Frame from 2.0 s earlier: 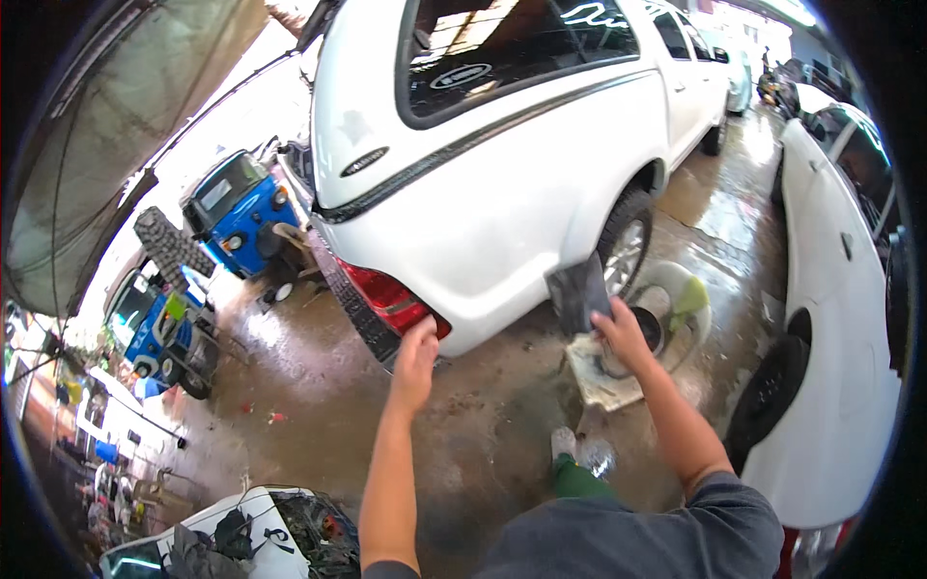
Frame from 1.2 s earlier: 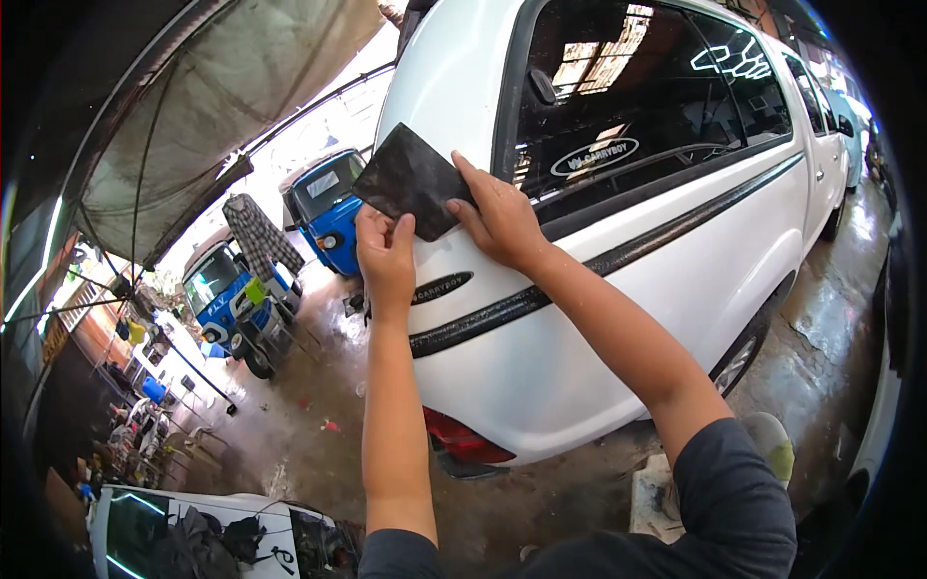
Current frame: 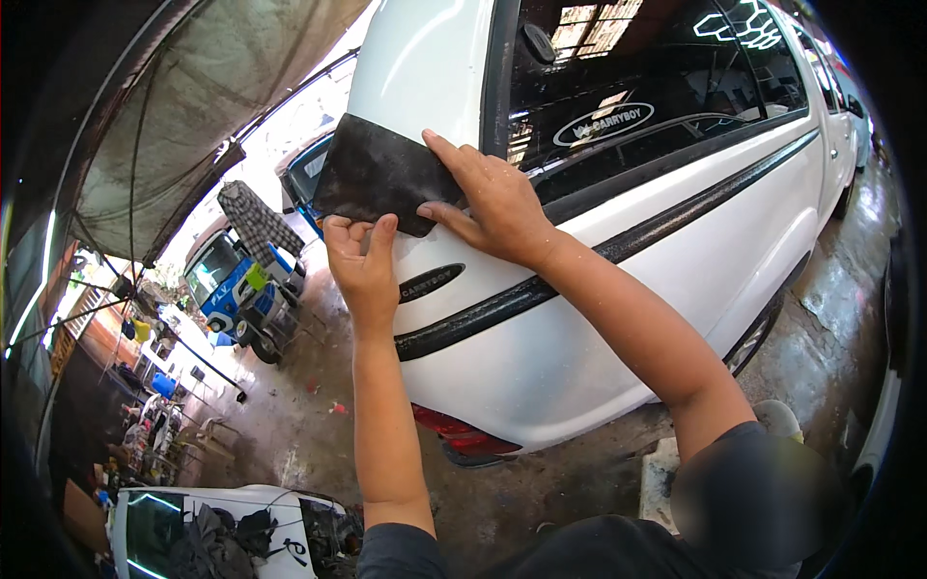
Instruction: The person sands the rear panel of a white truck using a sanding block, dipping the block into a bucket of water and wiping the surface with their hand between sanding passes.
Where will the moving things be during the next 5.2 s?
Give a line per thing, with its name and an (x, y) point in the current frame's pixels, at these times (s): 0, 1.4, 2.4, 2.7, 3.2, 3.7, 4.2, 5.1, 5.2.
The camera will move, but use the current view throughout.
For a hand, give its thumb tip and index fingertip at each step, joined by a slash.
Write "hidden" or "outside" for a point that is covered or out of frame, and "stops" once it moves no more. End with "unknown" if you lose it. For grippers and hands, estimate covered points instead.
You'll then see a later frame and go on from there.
left hand: (392, 217)/(365, 206) (392, 218)/(371, 217) (398, 217)/(373, 220) stops

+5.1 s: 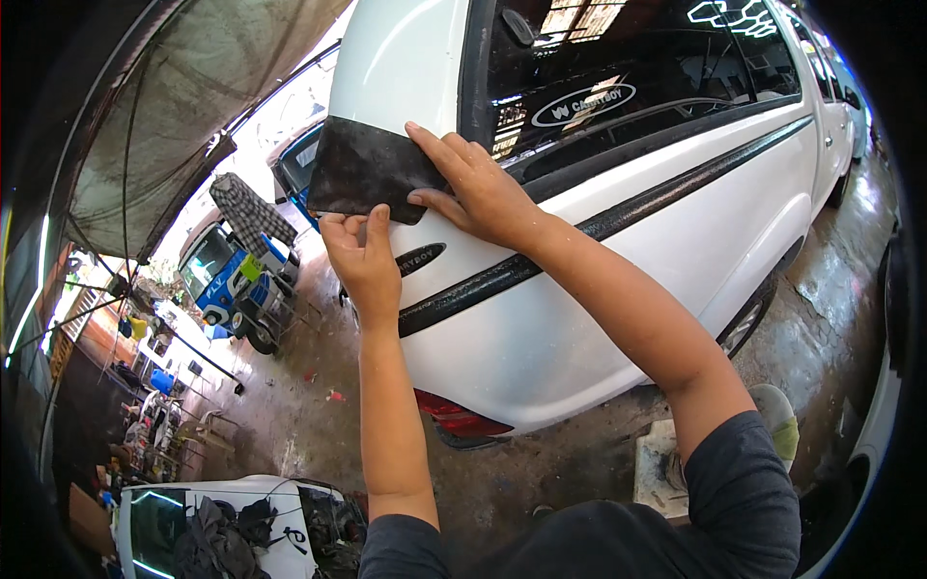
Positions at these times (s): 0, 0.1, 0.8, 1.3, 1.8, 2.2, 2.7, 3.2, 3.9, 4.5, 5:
dark rectangular sanding sheet: (368, 171) (370, 166) (369, 169) (367, 154) (376, 150) (373, 148) (386, 161) (438, 182) (427, 191) (420, 204) (414, 221)
left hand: (382, 204)/(361, 212) (381, 203)/(358, 210) (382, 205)/(360, 210) (375, 196)/(354, 200) (382, 195)/(361, 194) (383, 192)/(364, 188) (385, 202)/(366, 197) (423, 248)/(334, 222) (412, 267)/(335, 254) unknown
right hand: (419, 202)/(410, 128) (417, 199)/(413, 125) (418, 202)/(411, 129) (410, 190)/(413, 113) (415, 192)/(424, 111) (410, 190)/(419, 113) (410, 191)/(445, 160) (440, 192)/(441, 162) (436, 187)/(416, 177) (425, 198)/(399, 186) (412, 210)/(386, 204)

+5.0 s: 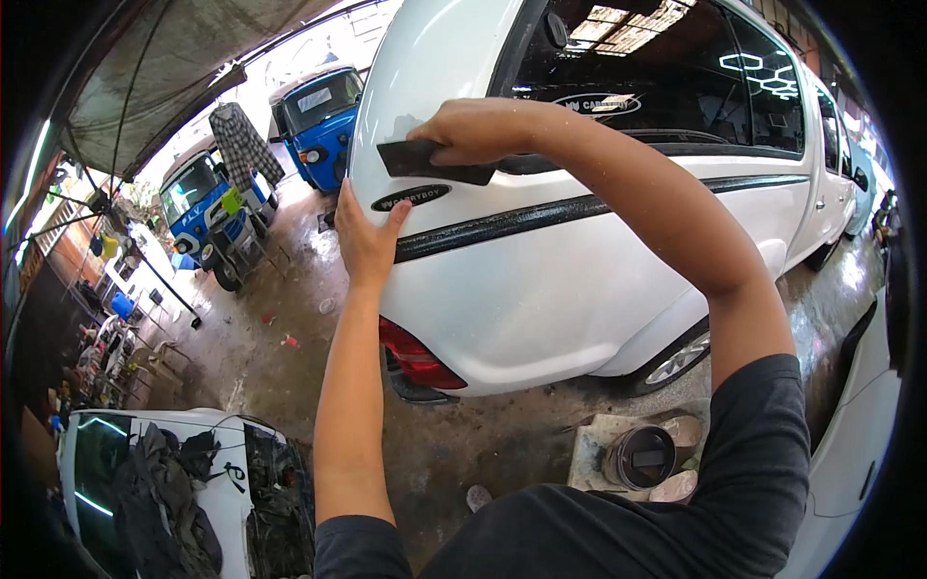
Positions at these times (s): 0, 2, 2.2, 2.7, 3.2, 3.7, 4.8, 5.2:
dark rectangular sanding sheet: (432, 161) (527, 340) (553, 408) (486, 375) (360, 162) (381, 140) (456, 341) (518, 424)
left hand: (410, 205)/(343, 181) (396, 194)/(362, 154) (441, 238)/(424, 191) (508, 406)/(497, 355) (367, 156)/(368, 145) (394, 142)/(395, 130) (448, 344)/(449, 323) (520, 435)/(525, 410)
right hand: (433, 151)/(410, 142) (520, 342)/(518, 321) (554, 411)/(552, 397) (478, 433)/(495, 375) (474, 469)/(472, 438) (502, 470)/(506, 444) (504, 493)/(509, 472) (493, 468)/(532, 423)

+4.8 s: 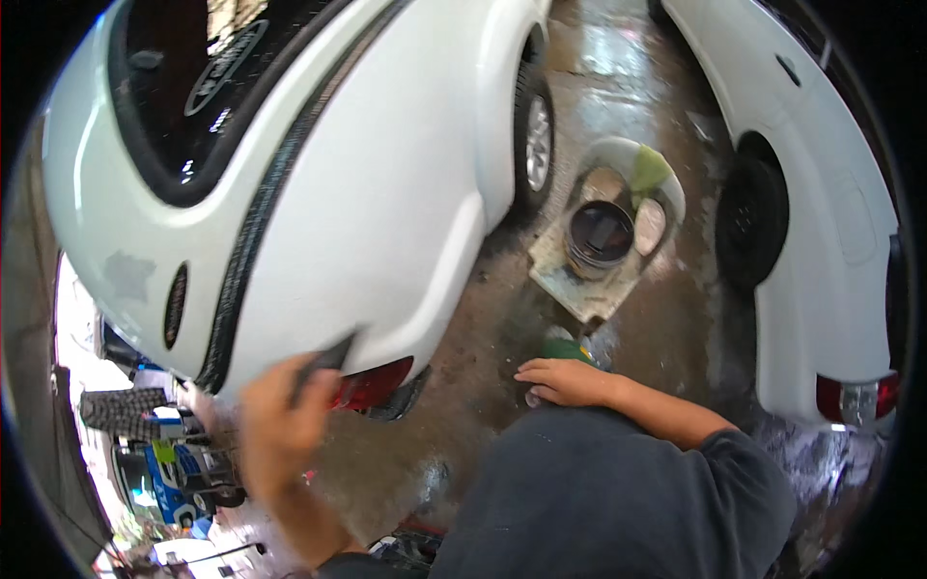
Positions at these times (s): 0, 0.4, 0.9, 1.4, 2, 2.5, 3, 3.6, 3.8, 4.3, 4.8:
dark rectangular sanding sheet: (324, 363) (467, 343) (485, 315) (502, 306) (329, 262) (113, 333) (95, 303) (95, 303) (96, 298) (99, 275) (110, 281)
left hand: (321, 374)/(304, 358) (477, 351)/(457, 327) (407, 334)/(366, 315) (185, 272)/(149, 253) (342, 321)/(298, 290) (128, 326)/(130, 314) (118, 297)/(123, 291) (115, 300)/(117, 296) (116, 298)/(120, 295) (118, 281)/(124, 278) (136, 281)/(148, 279)
right hand: (536, 393)/(517, 375) (498, 394)/(475, 328) (503, 339)/(500, 339) (520, 328)/(518, 332) (374, 312)/(338, 265) (410, 336)/(365, 317) (647, 347)/(642, 342) (619, 320)/(612, 312) stops

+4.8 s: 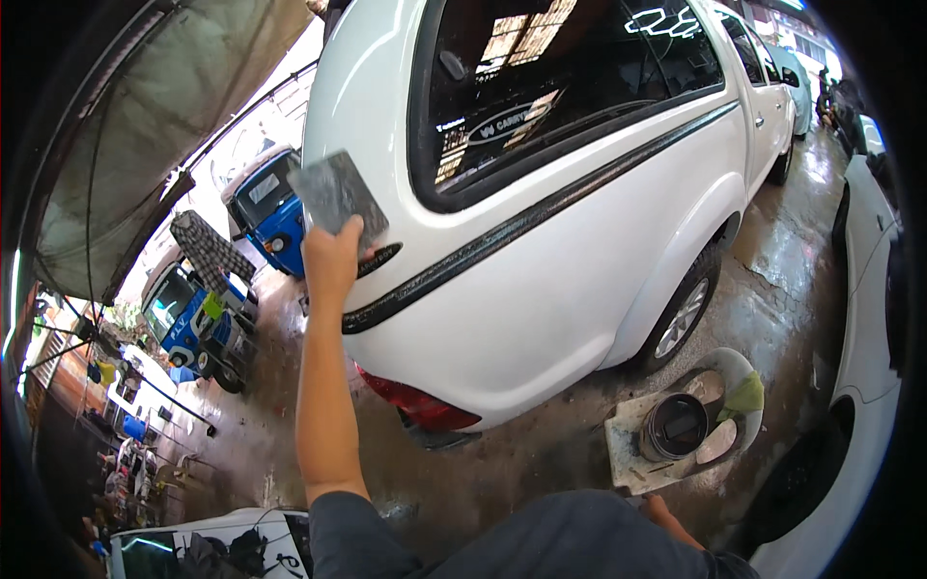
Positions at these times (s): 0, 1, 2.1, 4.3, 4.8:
dark rectangular sanding sheet: (338, 200) (639, 404) (660, 432) (512, 471) (515, 468)
left hand: (360, 219)/(366, 224) (620, 456)/(626, 416) (550, 392)/(546, 355) (363, 279)/(313, 246) (368, 293)/(320, 252)
right hand: (640, 508)/(641, 498) (622, 432)/(617, 420) (647, 449)/(642, 450) (497, 483)/(502, 490) (501, 479)/(507, 486)

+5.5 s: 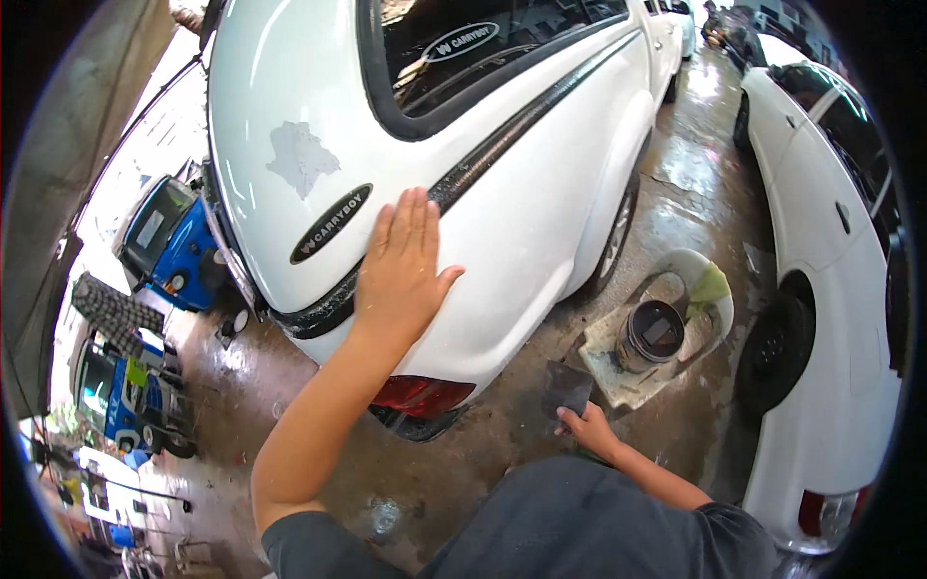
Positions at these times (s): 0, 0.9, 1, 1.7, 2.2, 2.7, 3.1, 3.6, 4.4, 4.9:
dark rectangular sanding sheet: (566, 391) (423, 180) (386, 161) (313, 136) (310, 157) (303, 168) (310, 164) (311, 153) (349, 124) (342, 144)
left hand: (460, 269)/(430, 202) (298, 190)/(237, 153) (291, 195)/(231, 160) (322, 178)/(240, 165) (380, 185)/(283, 179) unknown
right hand: (560, 410)/(560, 412) (452, 198)/(451, 180) (421, 172)/(424, 155) (335, 134)/(307, 117) (335, 149)/(309, 136) (329, 153)/(308, 145) (331, 157)/(317, 150) (332, 145)/(312, 133) (371, 115)/(320, 114) (362, 135)/(308, 139)

